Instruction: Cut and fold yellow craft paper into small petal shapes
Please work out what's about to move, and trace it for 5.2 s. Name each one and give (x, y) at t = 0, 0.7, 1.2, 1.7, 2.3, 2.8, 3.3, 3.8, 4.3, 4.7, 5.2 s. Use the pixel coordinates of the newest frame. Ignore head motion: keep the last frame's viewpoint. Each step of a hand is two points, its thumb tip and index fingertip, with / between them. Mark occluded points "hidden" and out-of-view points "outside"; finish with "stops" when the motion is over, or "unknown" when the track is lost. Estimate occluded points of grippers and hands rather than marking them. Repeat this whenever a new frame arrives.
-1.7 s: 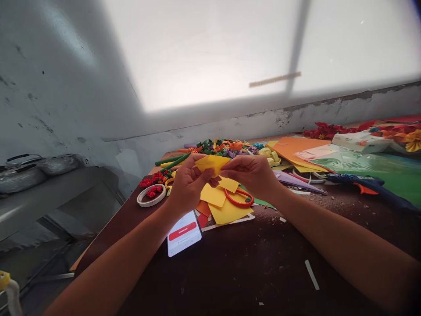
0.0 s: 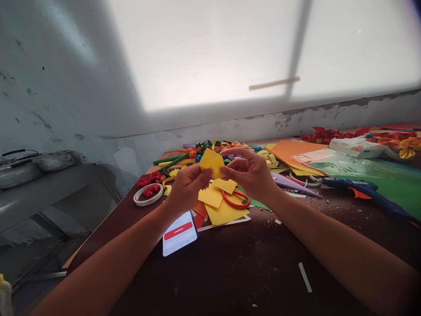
left hand: (217, 170)/(209, 188) (214, 168)/(204, 188) (209, 168)/(206, 185) (212, 172)/(208, 167) (220, 175)/(210, 174) (215, 173)/(210, 175) (218, 169)/(211, 178) (213, 170)/(209, 179) (216, 170)/(212, 184) (215, 171)/(212, 184) (217, 173)/(214, 182)
right hand: (219, 174)/(221, 157) (212, 188)/(214, 159) (212, 180)/(213, 157) (217, 174)/(218, 153) (217, 175)/(216, 151) (212, 178)/(214, 153) (213, 177)/(216, 150) (219, 183)/(212, 183) (215, 179)/(218, 178) (214, 178)/(223, 178) (213, 178)/(230, 172)

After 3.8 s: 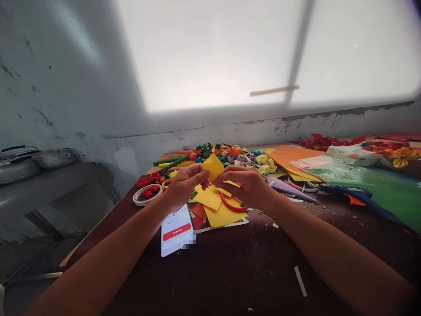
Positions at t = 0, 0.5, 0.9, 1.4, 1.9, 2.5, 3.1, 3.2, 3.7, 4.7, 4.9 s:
yellow paper piece: (212, 167) (217, 165) (218, 165) (218, 164) (217, 165) (218, 173) (214, 167) stops
left hand: (214, 172)/(210, 181) (217, 173)/(212, 187) (216, 174)/(212, 187) (218, 175)/(214, 185) (214, 172)/(214, 186) (217, 180)/(212, 189) (214, 179)/(210, 179) (214, 179)/(208, 180) (218, 183)/(205, 186) (220, 180)/(203, 174) (218, 178)/(202, 166)
right hand: (219, 185)/(213, 185) (215, 181)/(218, 181) (215, 180)/(223, 181) (214, 181)/(230, 175) (215, 181)/(229, 166) (221, 170)/(229, 160) (218, 180)/(225, 172) (216, 183)/(223, 175) (218, 182)/(226, 170) (217, 176)/(223, 168) (217, 177)/(223, 161)

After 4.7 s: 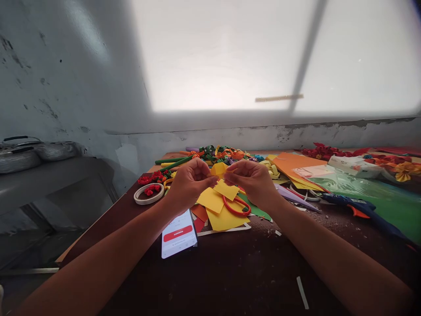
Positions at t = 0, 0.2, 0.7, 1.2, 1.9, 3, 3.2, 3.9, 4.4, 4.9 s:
yellow paper piece: (219, 170) (222, 170) (217, 183) (220, 184) (224, 178) (223, 175) stops
left hand: (226, 182)/(209, 175) (224, 180)/(207, 167) (213, 187)/(213, 184) (216, 180)/(214, 181) (219, 180)/(212, 175) (223, 185)/(215, 185) (224, 184)/(215, 185) (227, 181)/(212, 181) (224, 178)/(219, 174) (223, 183)/(222, 178)
right hand: (223, 179)/(228, 171) (224, 179)/(229, 164) (218, 190)/(220, 191) (222, 181)/(222, 179) (221, 189)/(220, 176) (224, 181)/(226, 174) (223, 179)/(225, 180) (220, 181)/(223, 180) (221, 184)/(230, 181) (225, 176)/(224, 172)

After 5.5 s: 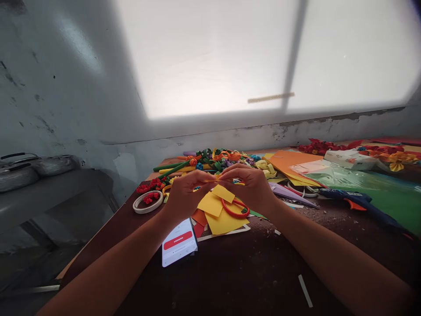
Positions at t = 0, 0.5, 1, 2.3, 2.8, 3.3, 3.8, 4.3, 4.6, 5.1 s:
yellow paper piece: (216, 179) (218, 177) (218, 182) (146, 213) (149, 223) (151, 224) (152, 214) (145, 226) hidden hidden
yellow paper piece: (224, 193) (224, 193) (224, 193) (224, 193) (224, 193) (224, 193) (224, 193) (215, 191) (182, 221) (176, 209)
left hand: (218, 184)/(215, 179) (214, 181)/(214, 180) (215, 185)/(218, 184) (142, 220)/(141, 214) (146, 231)/(144, 223) (147, 230)/(143, 224) (138, 221)/(147, 215) (130, 224)/(134, 203) (166, 228)/(179, 223) (165, 221)/(168, 213)
right hand: (220, 182)/(219, 182) (219, 182)/(220, 172) (219, 183)/(221, 184) unknown

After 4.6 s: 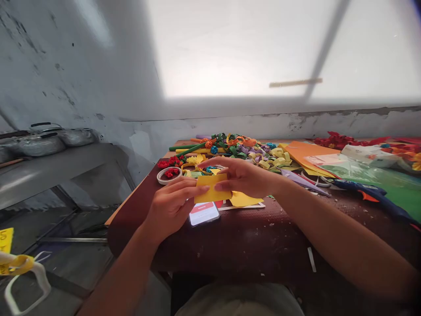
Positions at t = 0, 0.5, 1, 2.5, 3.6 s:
yellow paper piece: (212, 188) (204, 179) (203, 178) (204, 184) (206, 184)
left hand: (197, 193)/(210, 188) (193, 188)/(197, 181) (195, 188)/(199, 182) (206, 187)/(199, 171) (207, 191)/(198, 179)
right hand: (215, 189)/(200, 169) (210, 186)/(209, 182) (210, 190)/(210, 182) (205, 188)/(219, 180) (205, 185)/(212, 168)

